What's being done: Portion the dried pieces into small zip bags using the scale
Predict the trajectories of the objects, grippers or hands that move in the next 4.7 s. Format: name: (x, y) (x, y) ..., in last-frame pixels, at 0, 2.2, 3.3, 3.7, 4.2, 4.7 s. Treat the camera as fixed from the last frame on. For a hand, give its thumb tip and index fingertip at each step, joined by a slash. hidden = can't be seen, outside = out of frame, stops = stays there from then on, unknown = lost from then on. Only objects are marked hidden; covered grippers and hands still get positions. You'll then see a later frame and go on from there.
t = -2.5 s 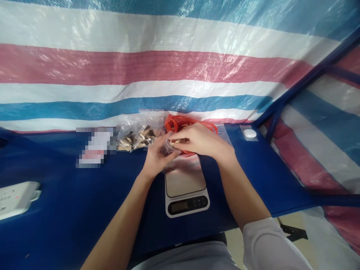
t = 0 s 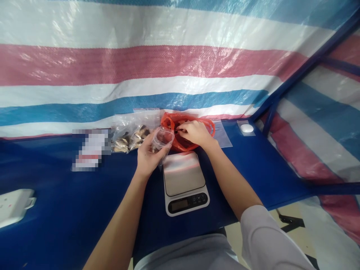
small clear zip bag: (161, 142) (165, 148) (183, 159) stops
left hand: (171, 145)/(161, 129) (177, 152)/(164, 129) (178, 172)/(175, 154) (158, 165)/(157, 151) (158, 170)/(156, 155) (158, 169)/(156, 155)

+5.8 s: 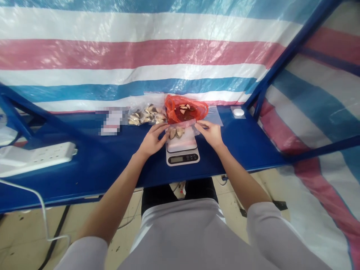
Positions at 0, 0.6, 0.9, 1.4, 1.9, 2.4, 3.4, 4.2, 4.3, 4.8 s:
small clear zip bag: (181, 131) (176, 125) (170, 123) (167, 116) (166, 116) (166, 116) (167, 120) (166, 116) stops
left hand: (169, 134)/(170, 127) (185, 132)/(178, 109) (178, 123)/(174, 109) (170, 117)/(168, 105) (169, 118)/(167, 107) (170, 117)/(167, 107) (176, 122)/(171, 108) (171, 117)/(167, 108) stops
right hand: (195, 126)/(195, 124) (179, 120)/(176, 118) (173, 116)/(170, 113) (184, 112)/(183, 111) (180, 110)/(182, 112) (178, 110)/(178, 111) (171, 116)/(173, 118) (187, 113)/(181, 110) (186, 112)/(179, 108) (182, 108)/(179, 107)

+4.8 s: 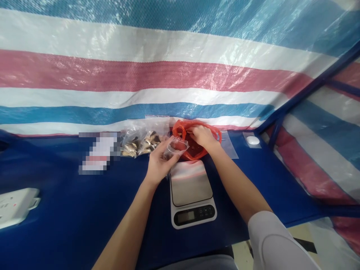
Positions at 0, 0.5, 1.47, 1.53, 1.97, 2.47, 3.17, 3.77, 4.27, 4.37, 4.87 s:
small clear zip bag: (175, 149) (175, 150) (175, 150) (176, 150) (174, 155) (173, 156) (172, 153) (179, 156) (188, 167) (190, 168) (191, 168)
handful of pale dried slices: hidden hidden (194, 136) (195, 134) (192, 146) (182, 154) hidden hidden hidden hidden hidden
left hand: (181, 153)/(175, 137) (182, 154)/(177, 138) (182, 155)/(177, 138) (183, 155)/(177, 138) (186, 160)/(180, 140) (186, 161)/(180, 140) (183, 161)/(176, 140) (186, 163)/(181, 143) (189, 180)/(184, 154) (186, 182)/(180, 156) (177, 178)/(173, 155)
right hand: (191, 133)/(187, 131) (192, 135)/(187, 132) (192, 139)/(188, 134) (194, 139)/(189, 132) (190, 150)/(182, 147) (183, 155)/(177, 158) (185, 149)/(183, 151) (187, 162)/(185, 160) (205, 171)/(202, 169) (209, 173)/(207, 170) (220, 169)/(215, 164)

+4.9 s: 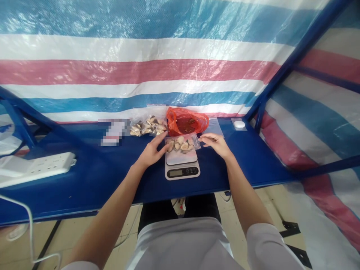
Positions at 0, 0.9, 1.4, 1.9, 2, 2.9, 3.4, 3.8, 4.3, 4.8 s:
small clear zip bag: (182, 144) (182, 144) (182, 144) (185, 145) (186, 144) (175, 121) (171, 113) (173, 109) (178, 109) (176, 110)
left hand: (168, 146)/(167, 133) (161, 152)/(160, 141) (160, 150)/(160, 141) (177, 145)/(177, 139) (177, 145)/(177, 139) (173, 127)/(166, 124) (172, 115)/(160, 113) (173, 109)/(164, 105) (176, 109)/(170, 105) (175, 108)/(172, 103)
right hand: (201, 140)/(199, 139) (202, 146)/(203, 139) (203, 145)/(202, 138) (192, 131)/(194, 137) (190, 133)/(192, 136) (183, 112)/(182, 112) (182, 108)/(183, 108) (187, 105)/(188, 102) (186, 108)/(186, 108) (183, 114)/(184, 114)

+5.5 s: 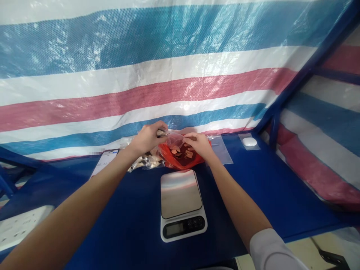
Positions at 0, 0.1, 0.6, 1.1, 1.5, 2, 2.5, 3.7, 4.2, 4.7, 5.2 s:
small clear zip bag: (172, 138) (170, 137) (163, 149) (155, 177) (168, 182) (168, 179) (177, 184) (185, 176) stops
left hand: (167, 138)/(166, 133) (167, 137)/(163, 132) (160, 152)/(149, 146) (148, 181)/(141, 171) (175, 190)/(162, 162) (178, 184)/(170, 162) (184, 188)/(178, 164) (155, 189)/(155, 175) stops
right hand: (182, 140)/(183, 139) (183, 138)/(183, 137) (176, 141)/(178, 136) (163, 169)/(165, 164) (162, 173)/(164, 166) (166, 180)/(166, 175) (177, 186)/(175, 184) (210, 175)/(209, 166) stops

